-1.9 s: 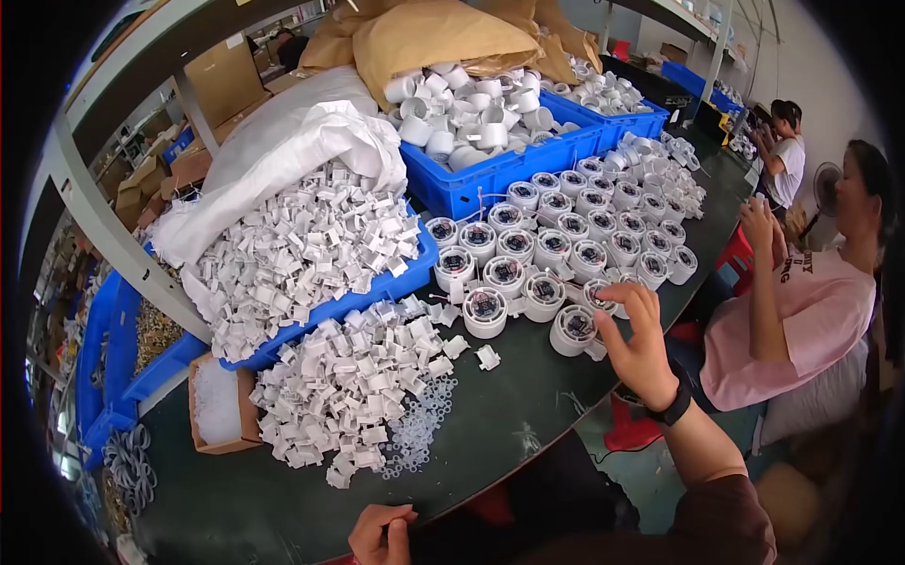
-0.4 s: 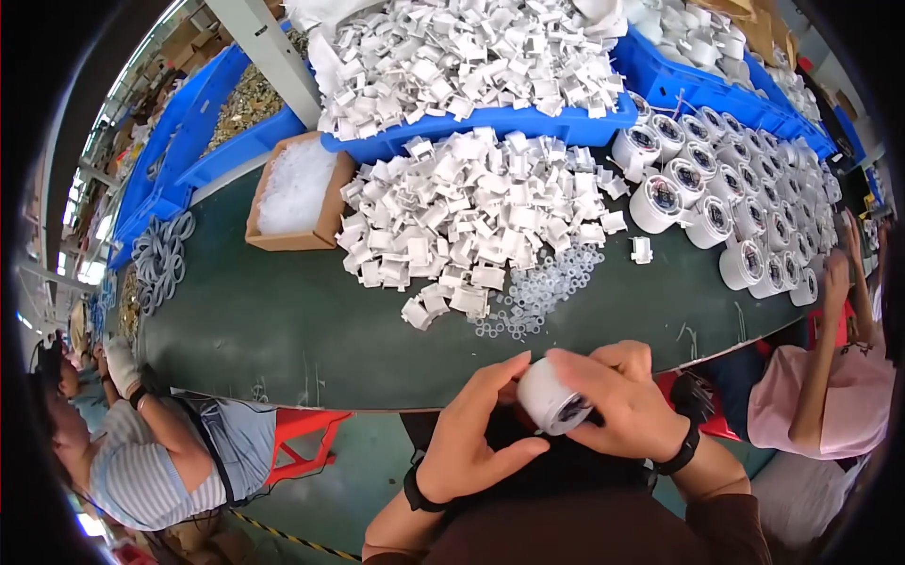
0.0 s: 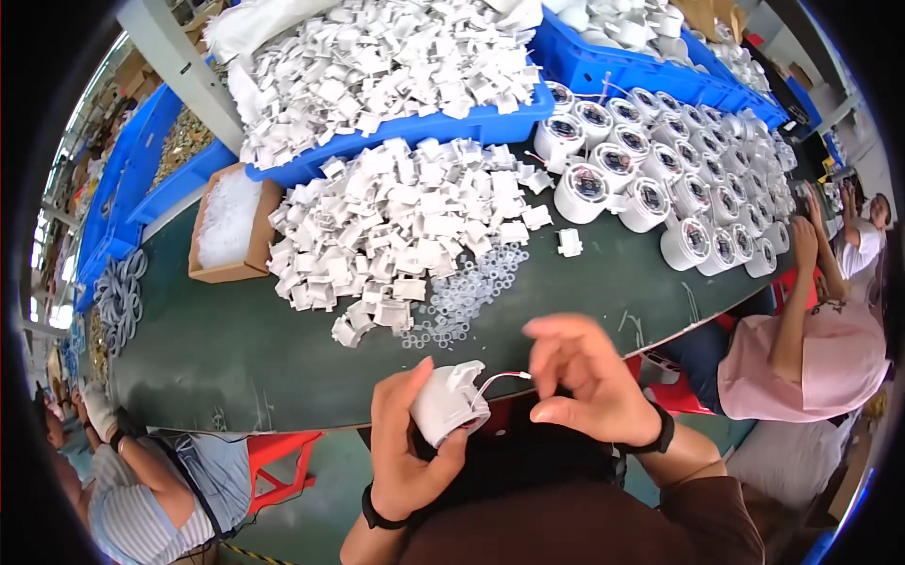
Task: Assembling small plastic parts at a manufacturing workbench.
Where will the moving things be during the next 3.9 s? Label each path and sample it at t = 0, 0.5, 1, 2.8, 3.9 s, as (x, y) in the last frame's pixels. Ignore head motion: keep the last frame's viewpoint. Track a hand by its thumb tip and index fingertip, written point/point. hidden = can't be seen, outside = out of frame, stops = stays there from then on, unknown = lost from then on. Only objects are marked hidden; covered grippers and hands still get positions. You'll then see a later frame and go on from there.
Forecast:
white cylindrical housing with wire: (448, 403) (486, 401) (532, 380) (548, 298) (548, 298)
left hand: (456, 431)/(421, 359) (502, 418)/(496, 367) (547, 386)/(546, 346) (324, 503)/(354, 519) (260, 368)/(299, 415)
right hand: (534, 421)/(529, 330) (500, 430)/(489, 421) (585, 348)/(578, 343) (625, 436)/(610, 420) (434, 504)/(407, 437)

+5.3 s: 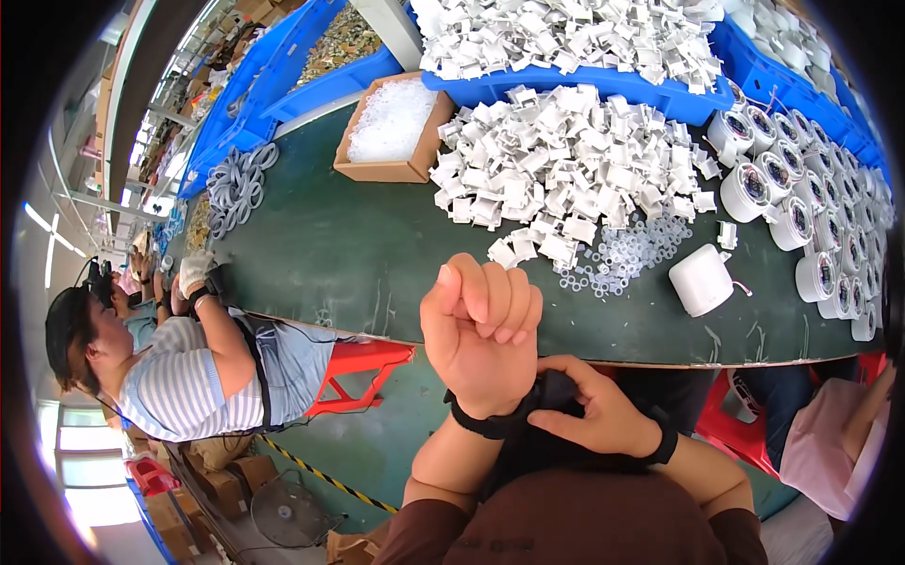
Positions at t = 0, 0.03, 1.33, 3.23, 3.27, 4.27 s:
left hand: (439, 266)/(469, 317) (439, 266)/(469, 318) (622, 423)/(629, 422) (665, 435)/(687, 394) (665, 434)/(687, 392) (669, 468)/(703, 396)
right hand: (533, 423)/(527, 369) (533, 423)/(527, 368) (839, 316)/(807, 357) (783, 281)/(779, 324) (776, 282)/(770, 322) (683, 332)/(651, 349)

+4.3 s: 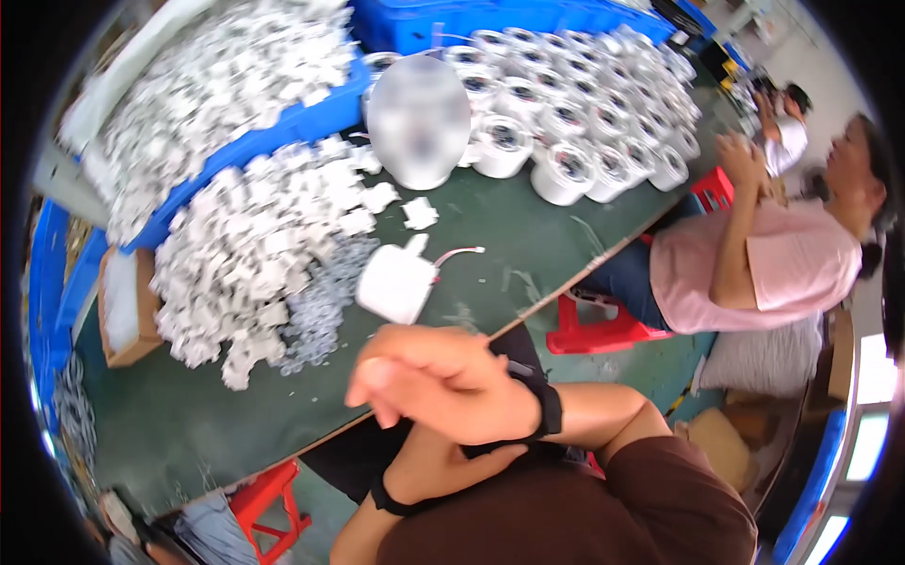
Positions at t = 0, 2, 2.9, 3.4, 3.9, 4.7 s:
white cylindrical housing with wire: (396, 282) (365, 420) (368, 437) (346, 454) (345, 452) (357, 441)
small white plastic clip: (420, 213) (420, 213) (420, 213) (420, 213) (407, 245) (386, 434)
left hand: (519, 451)/(499, 372) (391, 428)/(351, 384) (367, 424)/(364, 408) (335, 435)/(349, 429) (334, 431)/(352, 424) (358, 425)/(356, 409)
right hand: (370, 373)/(360, 401) (388, 412)/(362, 386) (391, 420)/(376, 412) (448, 222)/(447, 209) (420, 266)/(401, 231) (407, 448)/(362, 406)

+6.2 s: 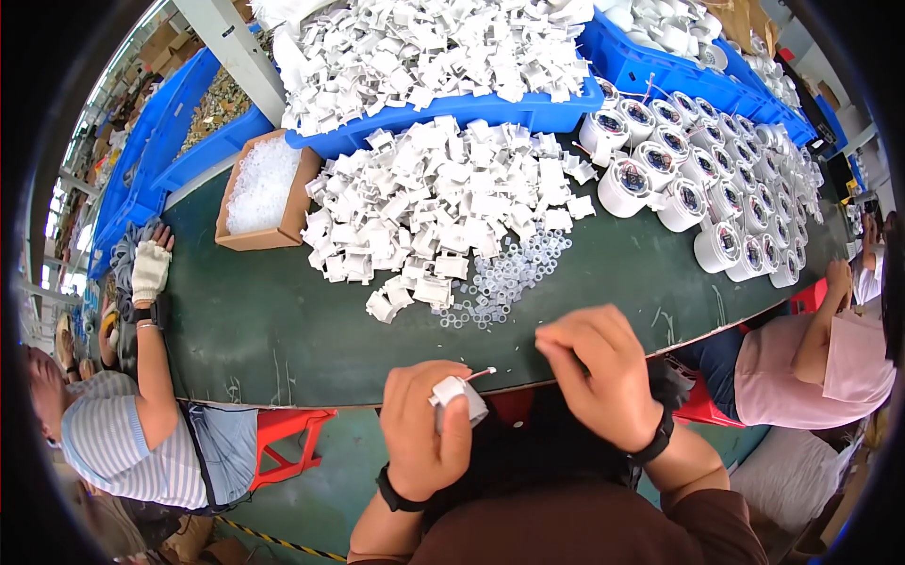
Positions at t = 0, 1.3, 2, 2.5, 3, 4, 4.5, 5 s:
white cylindrical housing with wire: (460, 401) (481, 389) (463, 390) (450, 405) (173, 248) hidden hidden hidden
white cylindrical housing with wire: (625, 186) (625, 186) (625, 186) (625, 186) (632, 195) (500, 389) (495, 397) (488, 399)
small white plastic clip: (445, 391) (496, 375) hidden hidden hidden hidden hidden hidden
small white plastic clip: (580, 208) (580, 208) (580, 208) (580, 208) (580, 208) (580, 208) (580, 208) (592, 224)
left hand: (467, 398)/(462, 374) (500, 383)/(493, 358) (500, 380)/(492, 367) (457, 407)/(452, 396) (381, 369)/(362, 338) (503, 378)/(502, 359) (500, 381)/(503, 371) (487, 376)/(495, 371)
right hand: (549, 348)/(543, 334) (527, 377)/(513, 367) (512, 367)/(505, 352) (521, 373)/(517, 366) (618, 221)/(642, 167) (525, 379)/(520, 365) (532, 374)/(535, 365) (597, 242)/(591, 217)

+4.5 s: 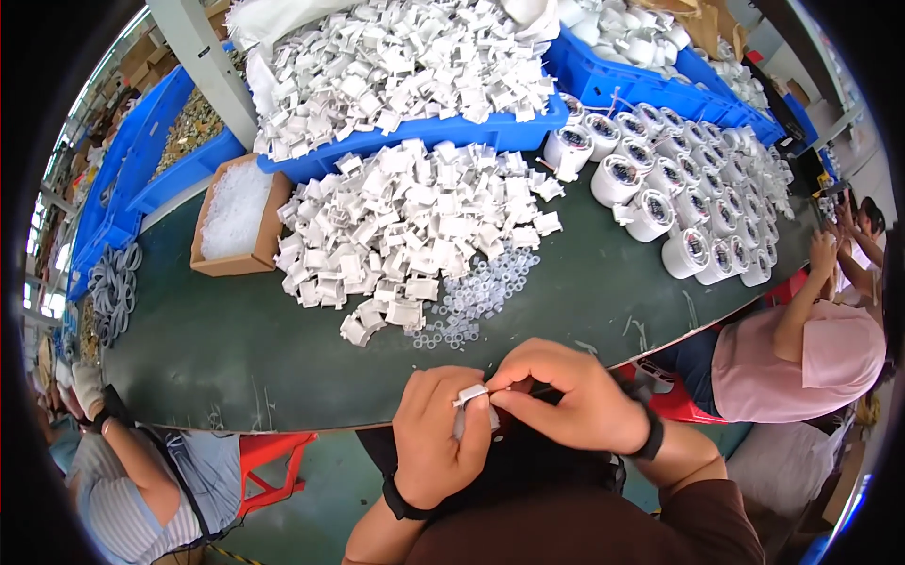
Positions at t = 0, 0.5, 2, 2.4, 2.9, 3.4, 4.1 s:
small white plastic clip: (547, 223) (560, 240) (476, 395) (462, 397) (464, 389) (480, 392) hidden
left hand: (478, 397)/(479, 387) (464, 393)/(472, 387) (477, 408)/(466, 365) (477, 402)/(464, 370) (470, 397)/(461, 370) (478, 400)/(479, 371) (480, 399)/(473, 390)
right hand: (508, 388)/(510, 380) (565, 257)/(559, 234) (479, 414)/(479, 376) (486, 412)/(480, 383) (508, 318)/(500, 309) (509, 396)/(496, 382) (496, 385)/(483, 375)

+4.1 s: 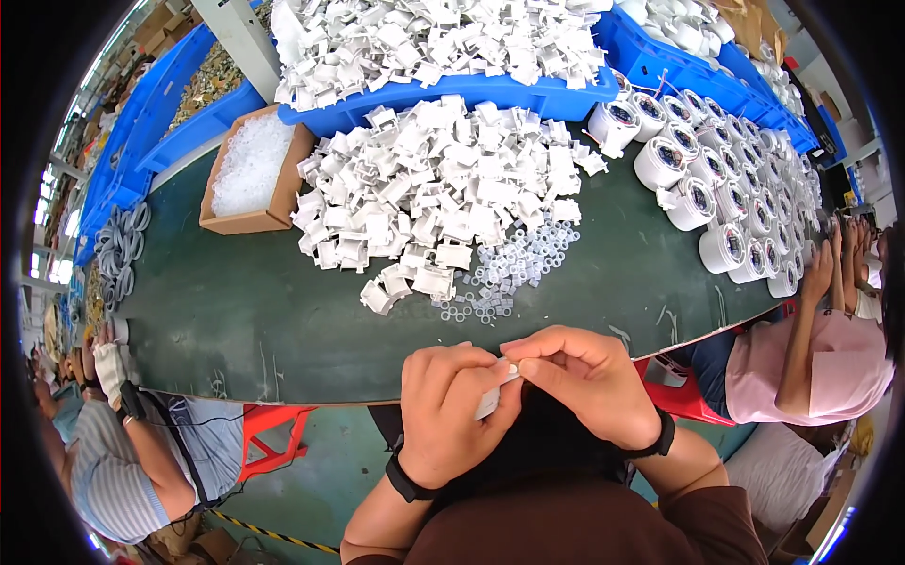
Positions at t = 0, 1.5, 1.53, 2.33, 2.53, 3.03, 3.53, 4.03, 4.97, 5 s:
white cylindrical housing with wire: (493, 391) (139, 240) (139, 240) (139, 240) (139, 240) (139, 240) hidden hidden hidden hidden
white cylindrical housing with wire: (690, 203) (516, 380) (517, 382) (509, 382) (510, 380) (503, 384) (500, 381) (503, 364) (500, 401) (499, 401)
bunch of white plastic clips: hidden hidden hidden (522, 151) (522, 151) (522, 151) (530, 152) (580, 203) stops
left hand: (506, 381)/(503, 372) (530, 390)/(520, 340) (530, 391)/(522, 343) (520, 372)/(517, 355) (516, 372)/(514, 354) (516, 368)/(514, 359) (508, 360)/(512, 356) (515, 331)/(528, 317) (506, 377)/(517, 371) (506, 378)/(518, 371)
right hand: (525, 368)/(512, 356) (558, 393)/(542, 345) (565, 378)/(544, 346) (534, 374)/(536, 362) (537, 372)/(539, 364) (556, 336)/(555, 319) (511, 164)/(507, 133) (585, 220)/(587, 173) (651, 285)/(656, 267) (652, 286)/(655, 267)

